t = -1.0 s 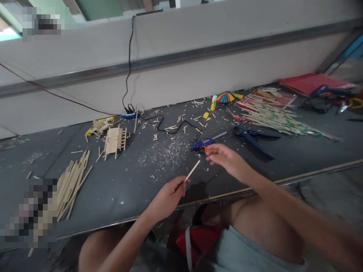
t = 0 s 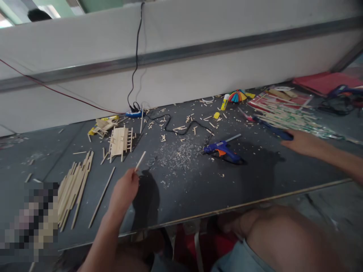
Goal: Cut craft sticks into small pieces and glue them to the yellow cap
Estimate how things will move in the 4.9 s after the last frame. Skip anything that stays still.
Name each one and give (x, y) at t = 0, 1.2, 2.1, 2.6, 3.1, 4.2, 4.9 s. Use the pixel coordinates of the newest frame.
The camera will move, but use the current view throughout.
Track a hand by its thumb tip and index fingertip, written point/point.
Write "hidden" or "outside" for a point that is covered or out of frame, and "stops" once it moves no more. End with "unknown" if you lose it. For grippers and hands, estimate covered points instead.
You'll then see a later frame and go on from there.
wooden craft stick: (136, 169) (162, 168) (170, 182) (172, 181) (172, 182) (170, 201) (171, 207)
blue cutting pliers: (275, 130) (184, 161) (180, 174) (181, 174) (180, 175) (180, 179) (184, 175)
left hand: (137, 173)/(139, 171) (161, 175)/(164, 169) (168, 187)/(172, 174) (170, 189)/(172, 174) (169, 189)/(174, 174) (172, 189)/(178, 177) (175, 190)/(180, 182)
right hand: (279, 137)/(280, 132) (190, 177)/(188, 169) (190, 190)/(189, 174) (191, 190)/(188, 176) (191, 191)/(188, 175) (191, 184)/(195, 183) (195, 178)/(203, 182)

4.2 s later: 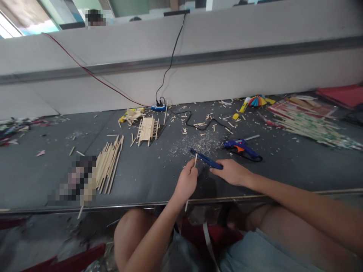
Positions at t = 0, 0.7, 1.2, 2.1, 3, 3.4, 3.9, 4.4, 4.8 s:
wooden craft stick: (192, 180) (192, 185) (190, 182) (190, 169) stops
blue cutting pliers: (206, 159) (210, 157) (213, 155) (208, 164) (204, 166) stops
left hand: (195, 170)/(200, 162) (197, 172)/(200, 166) (197, 168)/(200, 164) (192, 169)/(197, 163) (190, 173)/(196, 172) (190, 174)/(196, 173) (189, 175)/(196, 173) (189, 175)/(196, 174) (188, 173)/(195, 171)
right hand: (211, 169)/(213, 170) (215, 165)/(221, 171) (218, 165)/(222, 170) (214, 176)/(215, 168) (209, 179)/(210, 172) (207, 178)/(208, 171) (209, 177)/(206, 167) (209, 177)/(207, 166) (206, 175)/(207, 168)

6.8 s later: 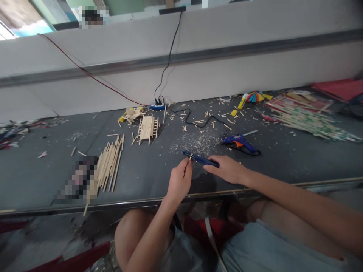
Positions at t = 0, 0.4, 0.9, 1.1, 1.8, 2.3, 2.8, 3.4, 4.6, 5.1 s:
wooden craft stick: (189, 162) (189, 161) (188, 161) (189, 163) (192, 164) (189, 163) (170, 151) (171, 151) (167, 152) (160, 153)
blue cutting pliers: (201, 159) (200, 159) (199, 159) (201, 160) (203, 162) (212, 157) (201, 164) stops
left hand: (191, 162)/(195, 161) (190, 163)/(194, 162) (188, 163)/(193, 163) (190, 164)/(194, 165) (192, 165)/(197, 168) (190, 164)/(193, 168) (173, 152)/(176, 153) (173, 152)/(175, 154) (169, 153)/(171, 154) (162, 154)/(165, 155)
right hand: (205, 167)/(207, 166) (204, 166)/(210, 167) (202, 164)/(213, 169) (203, 165)/(214, 172) (206, 165)/(218, 172) (216, 159)/(228, 166) (206, 169)/(205, 158) (207, 130)/(207, 130) (201, 130)/(202, 133) (182, 148)/(181, 150)

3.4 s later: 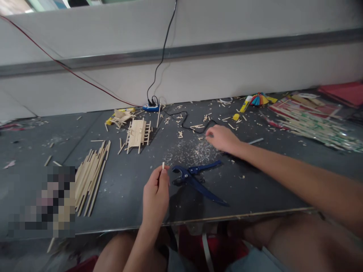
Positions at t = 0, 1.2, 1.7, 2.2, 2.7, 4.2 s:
wooden craft stick: (163, 168) (159, 168) (149, 170) (155, 169) (165, 167) (164, 176)
blue cutting pliers: (197, 178) (197, 178) (197, 178) (197, 178) (195, 177) (219, 171)
left hand: (166, 170)/(169, 170) (160, 171)/(164, 170) (151, 173)/(156, 171) (157, 172)/(161, 170) (168, 169)/(173, 168) (178, 165)/(178, 167)
right hand: (207, 139)/(207, 138) (200, 138)/(201, 140) (177, 159)/(176, 161) (191, 174)/(192, 161) (206, 201)/(200, 167) (235, 190)/(227, 176)

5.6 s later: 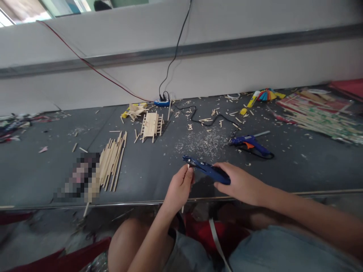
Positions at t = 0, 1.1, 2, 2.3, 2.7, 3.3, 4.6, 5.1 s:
wooden craft stick: (185, 185) (187, 191) (186, 187) (186, 186) (183, 187) (188, 182) (191, 171) (192, 170)
blue cutting pliers: (206, 169) (201, 165) (201, 162) (202, 159) (208, 158) (214, 159) (208, 166) (208, 166)
left hand: (193, 168)/(194, 178) (194, 168)/(195, 177) (195, 162)/(198, 167) (194, 162)/(198, 167) (192, 163)/(195, 168) (197, 164)/(198, 170) (196, 167)/(195, 177) (197, 166)/(200, 174)
right hand: (216, 182)/(211, 168) (206, 176)/(210, 175) (206, 170)/(216, 178) (207, 167)/(216, 175) (213, 165)/(223, 171) (218, 170)/(221, 174) (214, 175)/(220, 174) (214, 174)/(224, 177)

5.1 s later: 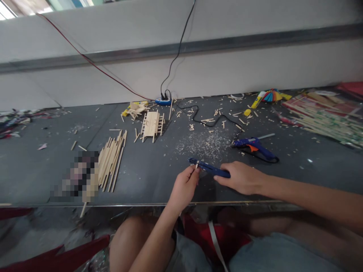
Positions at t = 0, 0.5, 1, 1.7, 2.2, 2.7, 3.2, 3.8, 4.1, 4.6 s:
wooden craft stick: (193, 173) (188, 188) (183, 169) (148, 162) (127, 162) stops
blue cutting pliers: (209, 168) (210, 165) (224, 167) (228, 166) (227, 165) (227, 166) (226, 165) (225, 163) stops
left hand: (199, 169)/(201, 177) (198, 167)/(202, 173) (188, 166)/(189, 174) (149, 161)/(152, 159) (128, 138)/(128, 137) (130, 135)/(127, 136) (131, 126)/(131, 128) (194, 121)/(195, 123) (198, 119)/(199, 121) (201, 120)/(201, 122)
right hand: (216, 177)/(226, 180) (215, 173)/(223, 179) (229, 174)/(239, 177) (233, 173)/(239, 177) (232, 172)/(239, 176) stops

